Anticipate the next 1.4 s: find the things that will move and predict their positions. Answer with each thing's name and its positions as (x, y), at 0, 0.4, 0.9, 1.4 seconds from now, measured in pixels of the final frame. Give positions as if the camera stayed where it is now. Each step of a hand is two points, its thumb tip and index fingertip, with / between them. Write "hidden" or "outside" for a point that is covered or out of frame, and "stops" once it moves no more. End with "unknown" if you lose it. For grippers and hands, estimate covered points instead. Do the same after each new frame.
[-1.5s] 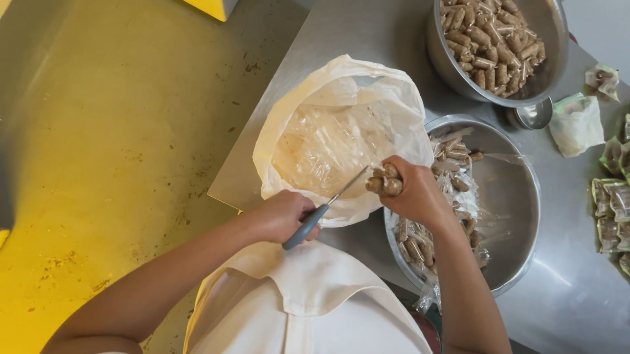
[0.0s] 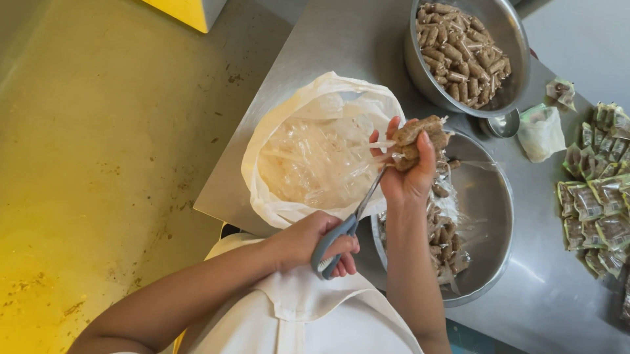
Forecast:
scissors with gray-blue handles: (353, 218) (349, 220) (344, 212) (338, 218)
bunch of plastic-wrapped brown rolls: (415, 141) (408, 151) (402, 155) (401, 159)
left hand: (360, 247)/(356, 254) (355, 247)/(353, 257) (350, 235)/(348, 246) (343, 241)/(342, 249)
right hand: (422, 132)/(415, 127) (404, 143)/(404, 135) (400, 148)/(401, 140) (396, 153)/(404, 150)

